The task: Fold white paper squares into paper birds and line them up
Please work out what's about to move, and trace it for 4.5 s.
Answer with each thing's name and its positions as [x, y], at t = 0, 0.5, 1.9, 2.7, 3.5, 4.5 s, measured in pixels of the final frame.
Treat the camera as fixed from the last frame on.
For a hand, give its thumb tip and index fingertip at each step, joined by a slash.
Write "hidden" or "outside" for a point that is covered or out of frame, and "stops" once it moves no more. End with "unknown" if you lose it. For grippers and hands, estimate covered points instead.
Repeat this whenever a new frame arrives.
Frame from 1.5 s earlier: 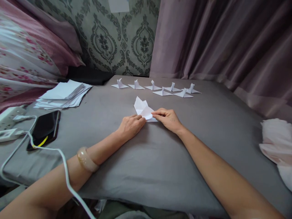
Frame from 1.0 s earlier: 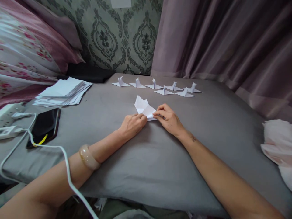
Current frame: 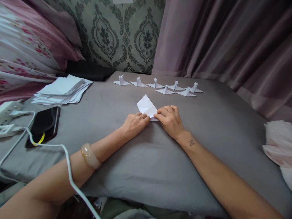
left hand: [147, 120]/[144, 122] [148, 120]/[144, 122] [142, 121]/[146, 119] [139, 121]/[148, 118] [139, 121]/[151, 121] [149, 120]/[145, 121]
right hand: [157, 115]/[154, 118] [161, 121]/[159, 115] [160, 126]/[155, 127] [155, 128]/[154, 122] [159, 124]/[158, 122] [160, 122]/[158, 113]

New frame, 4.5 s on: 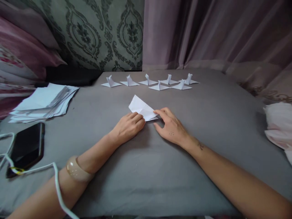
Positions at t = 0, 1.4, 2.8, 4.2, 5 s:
partly folded white paper: [142, 109] [135, 110] [140, 115] [148, 143] [150, 128]
left hand: [144, 122]/[141, 124] [128, 122]/[131, 128] [145, 128]/[146, 120] [142, 125]/[141, 124] [130, 108]/[136, 116]
right hand: [158, 122]/[153, 112] [156, 123]/[154, 121] [150, 124]/[148, 125] [148, 124]/[145, 124] [158, 112]/[155, 111]

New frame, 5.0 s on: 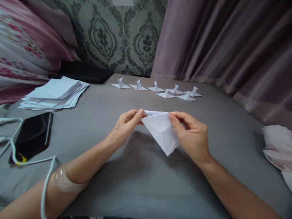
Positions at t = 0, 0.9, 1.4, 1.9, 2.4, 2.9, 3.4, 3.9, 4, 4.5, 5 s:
partly folded white paper: [162, 131] [158, 134] [154, 131] [152, 137] [152, 140] [153, 144] [155, 146] [164, 138] [165, 137] [159, 148] [157, 149]
left hand: [145, 111]/[148, 120] [150, 116]/[153, 121] [152, 123]/[148, 122] [156, 126]/[154, 127] [156, 126]/[154, 131] [158, 129]/[155, 133] [160, 131]/[160, 133] [150, 122]/[143, 125] [149, 122]/[140, 113] [154, 136]/[157, 135] [157, 136]/[155, 136]
right hand: [171, 118]/[168, 117] [167, 123]/[165, 122] [166, 124]/[163, 121] [163, 127]/[159, 126] [163, 129]/[158, 128] [160, 131]/[158, 131] [161, 132]/[157, 132] [166, 126]/[163, 128] [166, 126]/[163, 128] [161, 133]/[157, 133] [161, 132]/[159, 135]

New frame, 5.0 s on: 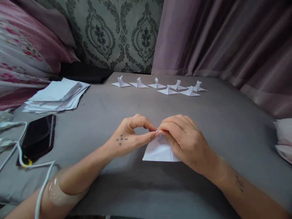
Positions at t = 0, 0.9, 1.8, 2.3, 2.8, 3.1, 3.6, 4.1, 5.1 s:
partly folded white paper: [160, 149] [166, 139] [168, 135] [165, 134] [158, 127] [157, 122] [153, 118] [147, 114] [156, 129]
left hand: [159, 135]/[157, 135] [155, 125]/[157, 127] [153, 120]/[151, 118] [150, 120]/[149, 119] [144, 113]/[142, 115] [144, 111]/[136, 100] [147, 113]/[144, 116] [146, 113]/[146, 113] [148, 118]/[147, 110]
right hand: [164, 131]/[161, 134] [171, 124]/[169, 130] [172, 118]/[170, 121] [166, 115]/[167, 123] [160, 110]/[164, 119] [160, 106]/[162, 116] [163, 112]/[159, 113] [153, 111]/[150, 108] [150, 109]/[151, 115]

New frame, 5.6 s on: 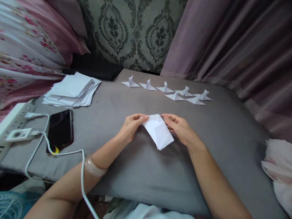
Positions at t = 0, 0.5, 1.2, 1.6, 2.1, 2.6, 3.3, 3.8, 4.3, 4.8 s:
partly folded white paper: [158, 130] [164, 122] [159, 124] [156, 123] [151, 121] [154, 115] [154, 123] [156, 121] [153, 118] [155, 118]
left hand: [149, 117]/[147, 119] [153, 125]/[150, 120] [156, 121]/[153, 117] [150, 126]/[145, 118] [156, 134]/[150, 132] [144, 127]/[150, 115] [152, 131]/[155, 130] [155, 127]/[153, 128] [154, 125]/[150, 122] [153, 124]/[153, 118]
right hand: [162, 117]/[160, 118] [178, 112]/[173, 115] [163, 125]/[162, 124] [178, 119]/[179, 116] [168, 131]/[158, 125] [164, 128]/[159, 121] [172, 133]/[165, 130] [166, 134]/[165, 135] [165, 131]/[166, 135] [165, 131]/[166, 136]

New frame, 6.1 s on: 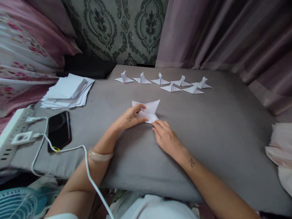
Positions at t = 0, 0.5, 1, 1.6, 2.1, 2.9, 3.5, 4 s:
partly folded white paper: [148, 111] [147, 111] [148, 111] [153, 110] [154, 113] [154, 112] [154, 113] [156, 113]
left hand: [148, 119]/[146, 109] [142, 122]/[145, 120] [143, 121]/[142, 121] [150, 119]/[150, 117] [150, 121]/[152, 123] [147, 125]/[153, 126] [141, 126]/[149, 126] [146, 126]/[154, 124]
right hand: [154, 129]/[150, 126] [154, 130]/[151, 124] [153, 131]/[152, 122] [153, 132]/[151, 124] [163, 125]/[161, 126] [157, 132]/[155, 126] [156, 134]/[156, 124] [160, 134]/[159, 125]

